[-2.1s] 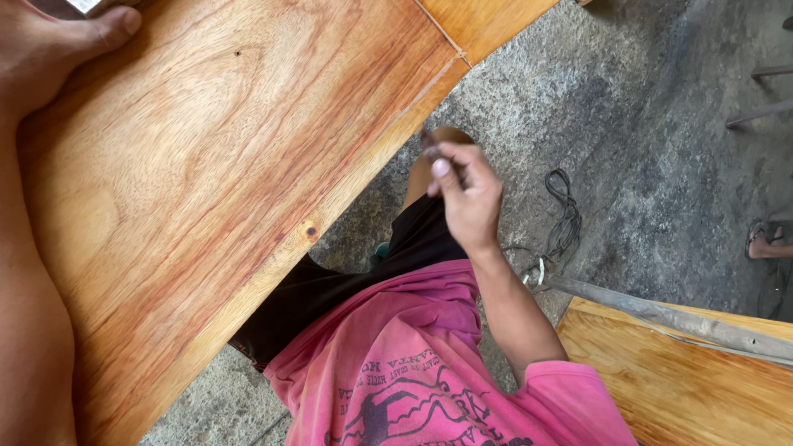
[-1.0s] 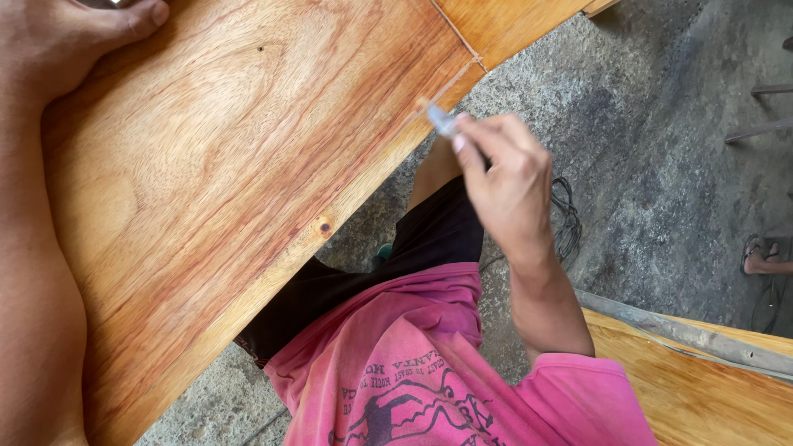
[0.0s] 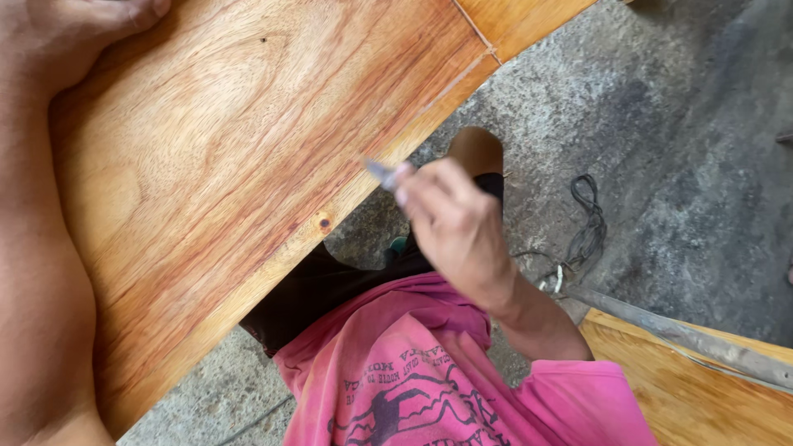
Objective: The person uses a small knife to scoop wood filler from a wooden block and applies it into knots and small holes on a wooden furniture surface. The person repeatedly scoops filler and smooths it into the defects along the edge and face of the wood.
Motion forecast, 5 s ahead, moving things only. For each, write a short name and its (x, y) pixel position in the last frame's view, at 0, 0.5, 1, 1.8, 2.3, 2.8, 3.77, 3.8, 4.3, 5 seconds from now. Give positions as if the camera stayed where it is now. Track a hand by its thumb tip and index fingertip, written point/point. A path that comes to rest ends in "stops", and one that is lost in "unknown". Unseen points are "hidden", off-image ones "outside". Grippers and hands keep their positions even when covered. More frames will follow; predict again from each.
small metal knife: (387, 175) (452, 194) (420, 207) (414, 201) (395, 224) (405, 270) (350, 300) (345, 296) (238, 259) (372, 296)
wooden block with filler: hidden hidden outside (109, 5) (109, 5) (95, 59) (237, 123) (239, 123) (270, 159) (239, 119)
right hand: (407, 189)/(404, 176) (452, 207)/(462, 192) (419, 215)/(427, 203) (413, 207)/(424, 195) (393, 234)/(404, 218) (412, 292)/(414, 277) (354, 315)/(356, 295) (350, 315)/(350, 296) (272, 295)/(252, 271) (380, 317)/(379, 295)

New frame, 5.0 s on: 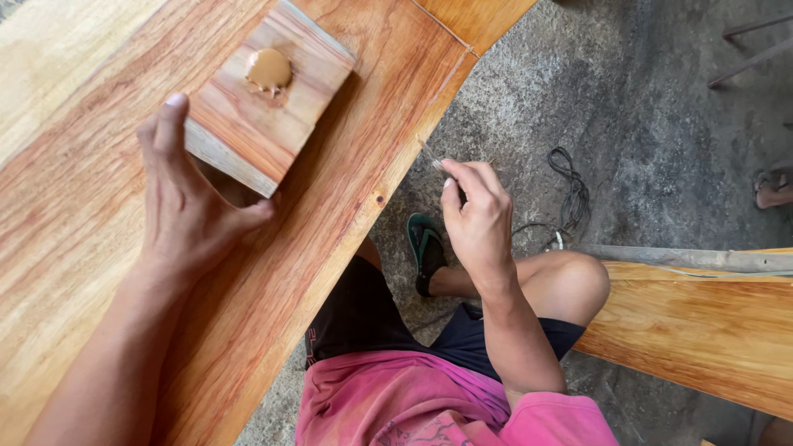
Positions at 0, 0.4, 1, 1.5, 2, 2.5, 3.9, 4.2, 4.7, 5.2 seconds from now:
small metal knife: (437, 164) (431, 148) (424, 152) (433, 158) (414, 168) (427, 164) (417, 165) (403, 183) (424, 146) (433, 134)
left hand: (267, 200)/(180, 100) (270, 195)/(179, 100) (269, 193)/(183, 106) (271, 193)/(191, 108) (273, 194)/(193, 109) (272, 195)/(194, 111) (285, 194)/(195, 104) (285, 191)/(192, 104) (284, 194)/(186, 111) (284, 197)/(183, 114)
right hand: (447, 180)/(443, 159) (447, 173)/(442, 153) (439, 180)/(433, 158) (448, 175)/(439, 162) (437, 195)/(423, 175) (445, 191)/(435, 174) (445, 190)/(426, 169) (431, 208)/(414, 191) (450, 166)/(435, 150) (455, 154)/(440, 138)

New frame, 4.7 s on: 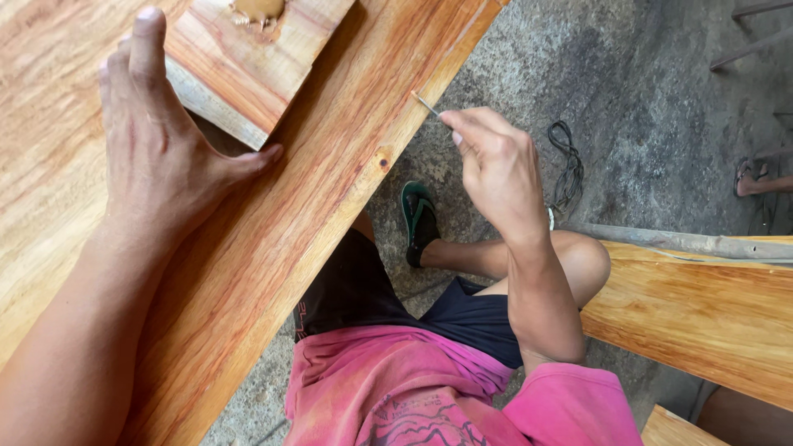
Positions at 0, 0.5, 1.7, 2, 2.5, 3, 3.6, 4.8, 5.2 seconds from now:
small metal knife: (431, 108) (443, 95) (417, 143) (407, 180) (413, 203) (427, 199) (416, 182) (396, 173) (405, 151)
right hand: (459, 133)/(443, 113) (466, 120)/(451, 100) (443, 153)/(430, 137) (416, 193)/(410, 178) (433, 221)/(425, 203) (438, 206)/(439, 199) (425, 200)/(428, 188) (423, 205)/(403, 180) (428, 180)/(416, 160)

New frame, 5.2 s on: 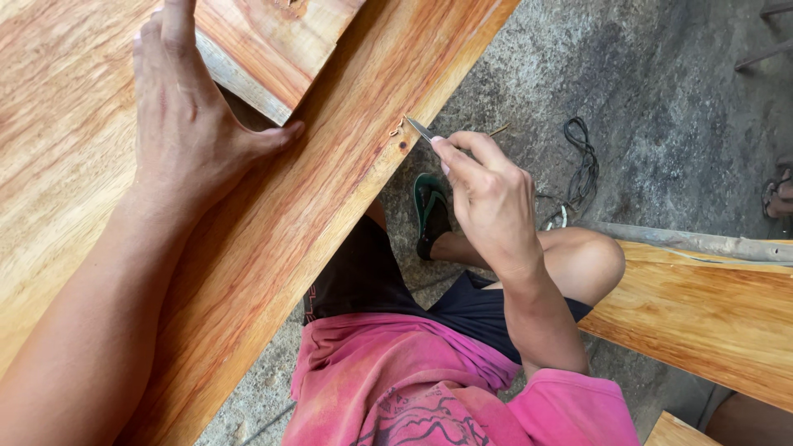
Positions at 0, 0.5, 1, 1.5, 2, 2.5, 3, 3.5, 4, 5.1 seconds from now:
small metal knife: (425, 133) (394, 175) (429, 128) (388, 187) (431, 126) (403, 163) (388, 188) (459, 91) (458, 90) (393, 158)
wooden block with filler: (278, 31) (275, 38) (275, 36) (267, 34) (266, 44) (263, 40) (265, 37) (265, 35) stops
right hand: (447, 164)/(436, 143) (417, 208)/(405, 186) (452, 155)/(440, 133) (429, 197)/(412, 176) (452, 150)/(441, 130) (430, 170)/(422, 150) (416, 186)/(405, 165) (463, 114)/(458, 92) (462, 116)/(456, 96) (404, 174)/(400, 176)

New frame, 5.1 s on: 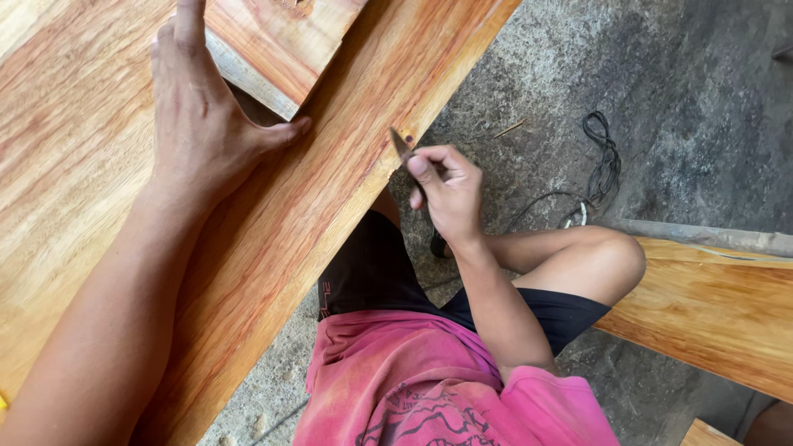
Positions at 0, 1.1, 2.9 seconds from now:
small metal knife: (405, 151) (386, 208) (345, 227)
wooden block with filler: (284, 31) (275, 55) (270, 63)
left hand: (297, 124)/(192, 8) (295, 128)/(189, 18) (292, 118)/(199, 31)
right hand: (417, 167)/(413, 170) (409, 221)/(403, 201) (384, 243)/(356, 225)

